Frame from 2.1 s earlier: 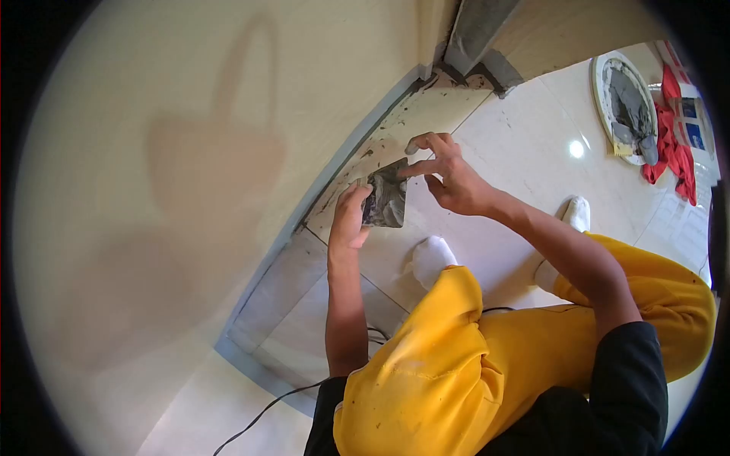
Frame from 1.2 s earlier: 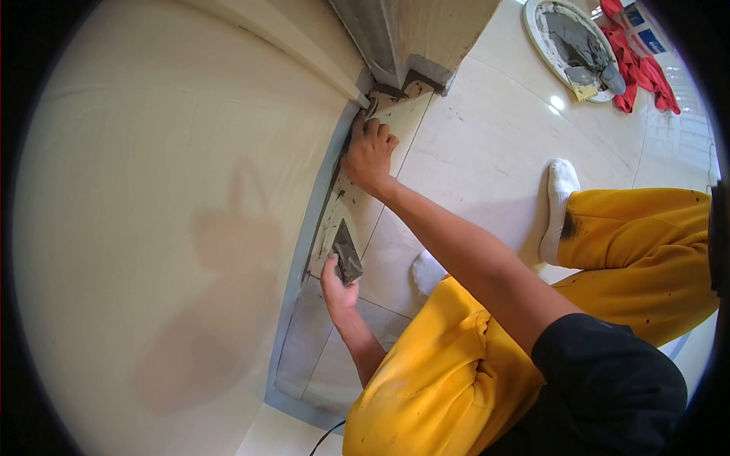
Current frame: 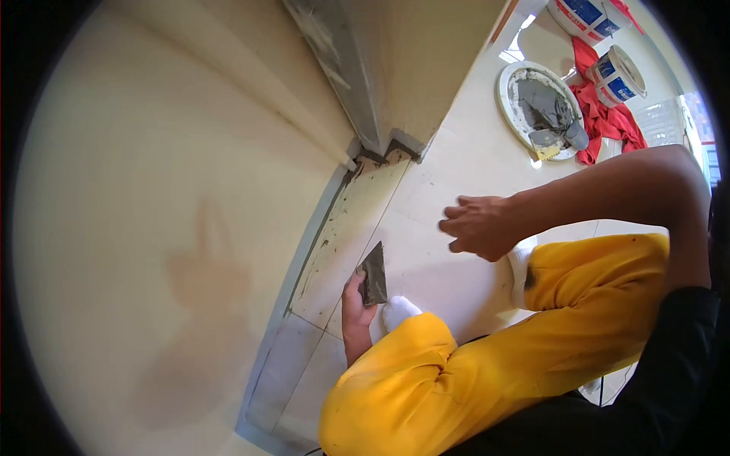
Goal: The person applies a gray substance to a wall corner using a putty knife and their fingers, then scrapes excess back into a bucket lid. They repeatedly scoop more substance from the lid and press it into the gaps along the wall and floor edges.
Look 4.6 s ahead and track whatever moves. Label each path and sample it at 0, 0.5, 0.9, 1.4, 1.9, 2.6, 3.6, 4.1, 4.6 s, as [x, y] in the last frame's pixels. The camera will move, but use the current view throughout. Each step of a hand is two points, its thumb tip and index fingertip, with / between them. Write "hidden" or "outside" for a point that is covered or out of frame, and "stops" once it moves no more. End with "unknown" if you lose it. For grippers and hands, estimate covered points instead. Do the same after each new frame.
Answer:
wide metal putty knife: [373, 277] [396, 260] [398, 260] [402, 256] [392, 254] [371, 258] [355, 284] stops
left hand: [360, 269]/[369, 263] [370, 254]/[369, 235] [373, 252]/[374, 243] [378, 249]/[379, 254] [370, 250]/[375, 243] [355, 258]/[357, 257] [337, 281]/[340, 283] [339, 283]/[343, 283] [343, 276]/[346, 276]
right hand: [475, 246]/[467, 243] [466, 270]/[425, 240] [448, 265]/[409, 235] [452, 282]/[413, 268] [445, 255]/[408, 239] [417, 247]/[401, 242] [367, 183]/[357, 153] [373, 182]/[364, 154] [382, 191]/[367, 165]

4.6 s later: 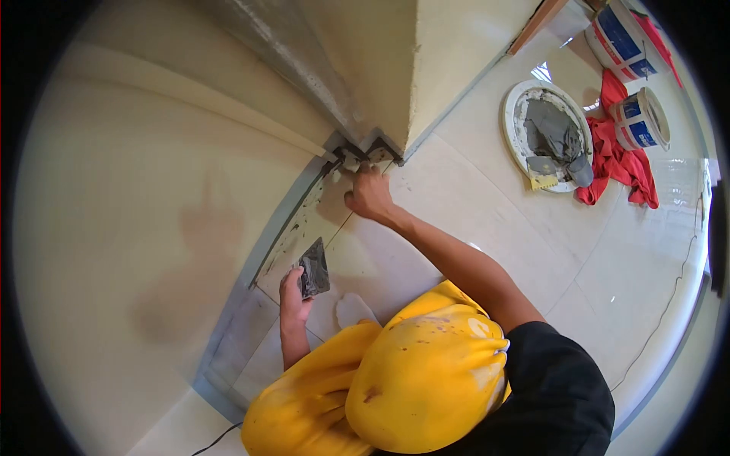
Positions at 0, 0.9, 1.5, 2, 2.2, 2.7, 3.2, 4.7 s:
wide metal putty knife: [314, 271] [299, 270] [300, 271] [301, 269] [316, 266] [328, 260] [330, 260] [300, 262]
left hand: [300, 264]/[303, 265] [288, 264]/[294, 270] [291, 267]/[295, 266] [293, 264]/[297, 264] [305, 259]/[310, 260] [307, 253]/[312, 250] [309, 249]/[314, 243] [284, 259]/[286, 256]
right hand: [354, 189]/[344, 160] [335, 183]/[340, 154] [329, 170]/[328, 172] [355, 178]/[347, 171] [364, 240]/[348, 209] [363, 245]/[337, 218] [364, 266]/[331, 240] [355, 183]/[349, 157]

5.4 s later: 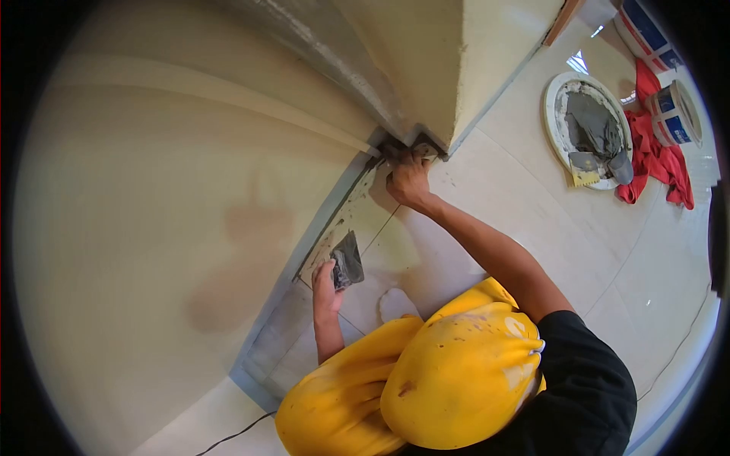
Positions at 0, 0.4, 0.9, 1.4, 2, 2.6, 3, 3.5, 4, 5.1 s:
wide metal putty knife: [347, 262] [350, 259] [391, 245] [437, 228] [545, 117] [586, 229] [572, 192] [570, 192] [576, 188] [481, 243]
white bucket lid with gray mortar: [587, 130] [587, 130] [587, 130] [583, 131] [584, 131] [609, 166] stops
yellow-handled scraper: [584, 172] [584, 172] [584, 172] [584, 172] [584, 172] [584, 172] [625, 216] [639, 186] [599, 181] [623, 197]
left hand: [332, 259]/[334, 258] [335, 257]/[338, 257] [377, 237]/[383, 228] [427, 198]/[437, 191] [534, 104]/[542, 106] [574, 214]/[580, 213] [562, 180]/[567, 178] [559, 180]/[570, 179] [561, 179]/[569, 179] [472, 219]/[470, 223]
right hand: [395, 171]/[388, 144] [384, 204]/[377, 179] [574, 189]/[589, 175] [630, 173]/[640, 174] [606, 187]/[616, 193] [646, 204]/[649, 199] [622, 223]/[634, 228] [628, 201]/[629, 194] [603, 192]/[604, 193] [628, 193]/[639, 182]

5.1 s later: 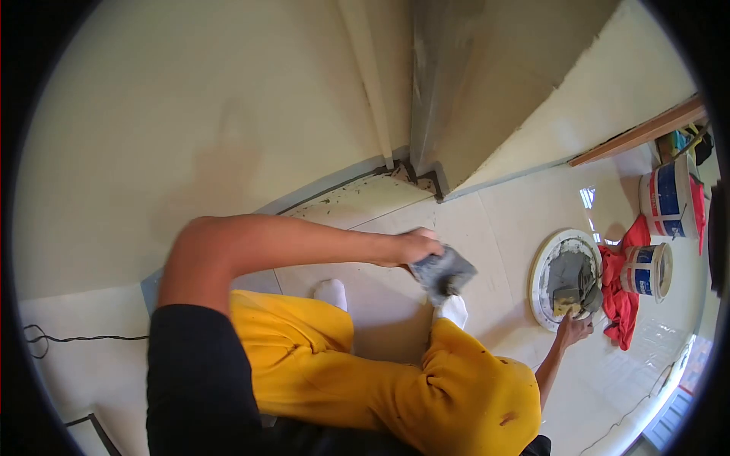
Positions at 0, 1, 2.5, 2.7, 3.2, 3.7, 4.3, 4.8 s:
wide metal putty knife: [441, 272] [345, 228] [323, 233] [325, 233] [348, 233] [352, 233] stops
left hand: [444, 251]/[441, 253] [334, 218]/[344, 215] [315, 226]/[326, 223] [320, 224]/[326, 224] [339, 221]/[347, 223] [342, 217]/[355, 214] stops
right hand: [573, 306]/[587, 301] [394, 233]/[383, 215] [394, 189]/[401, 177] [394, 191]/[400, 182] [371, 246]/[360, 213] [380, 240]/[366, 212] [386, 235]/[368, 208] [392, 232]/[376, 213]

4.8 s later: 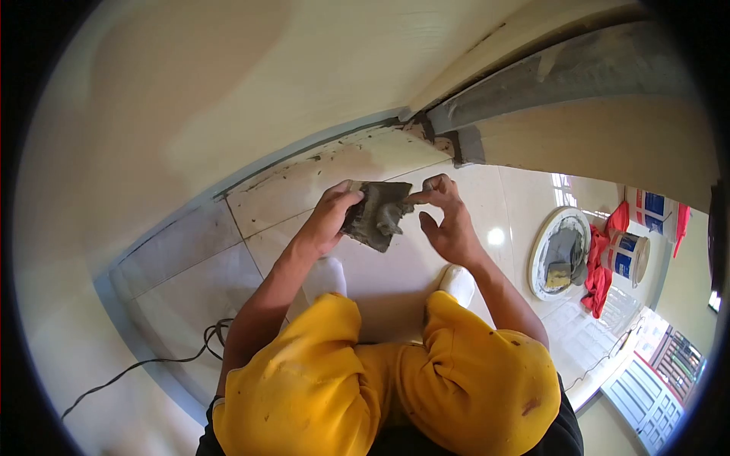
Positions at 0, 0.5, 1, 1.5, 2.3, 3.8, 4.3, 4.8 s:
wide metal putty knife: [375, 213] [341, 198] [343, 199] [359, 199] [344, 192] [370, 207] [339, 192] [355, 197]
left hand: [359, 189]/[371, 185] [323, 181]/[338, 177] [323, 180]/[340, 175] [345, 185]/[359, 184] [333, 177]/[338, 179] [358, 194]/[367, 197] [329, 182]/[334, 187] [344, 185]/[352, 189]
right hand: [428, 213]/[411, 189] [427, 153]/[436, 115] [420, 147]/[425, 118] [409, 221]/[389, 178] [420, 151]/[419, 121] [418, 224]/[400, 180] [437, 159]/[427, 129] [435, 194]/[423, 150]

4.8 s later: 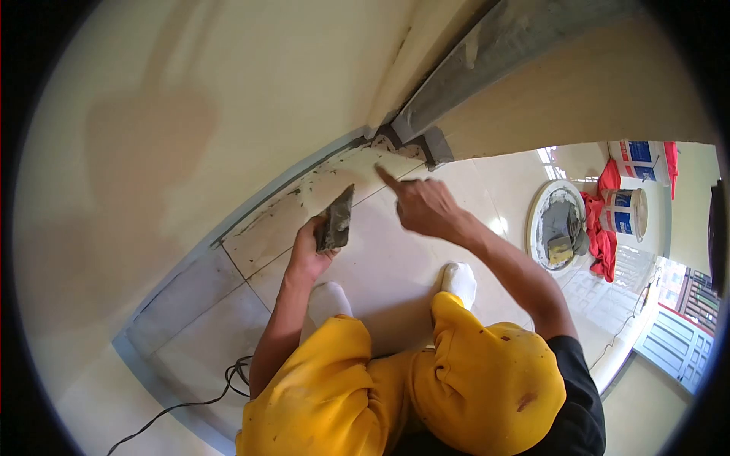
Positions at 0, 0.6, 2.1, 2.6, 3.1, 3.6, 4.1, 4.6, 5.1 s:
wide metal putty knife: [335, 221] [343, 230] [298, 231] [303, 230] [305, 231] [307, 232] [327, 236] [339, 234] [340, 233]
left hand: [324, 212]/[332, 215] [326, 211]/[337, 199] [283, 222]/[294, 215] [287, 222]/[299, 214] [293, 220]/[301, 216] [294, 221]/[304, 217] [310, 223]/[320, 223] [322, 216]/[330, 207] [324, 218]/[333, 212]
right hand: [409, 201]/[388, 163] [396, 219]/[372, 198] [372, 152]/[387, 128] [376, 154]/[389, 129] [382, 156]/[384, 133] [380, 156]/[384, 131] [370, 235]/[351, 193] [393, 228]/[369, 210] [386, 237]/[364, 227]

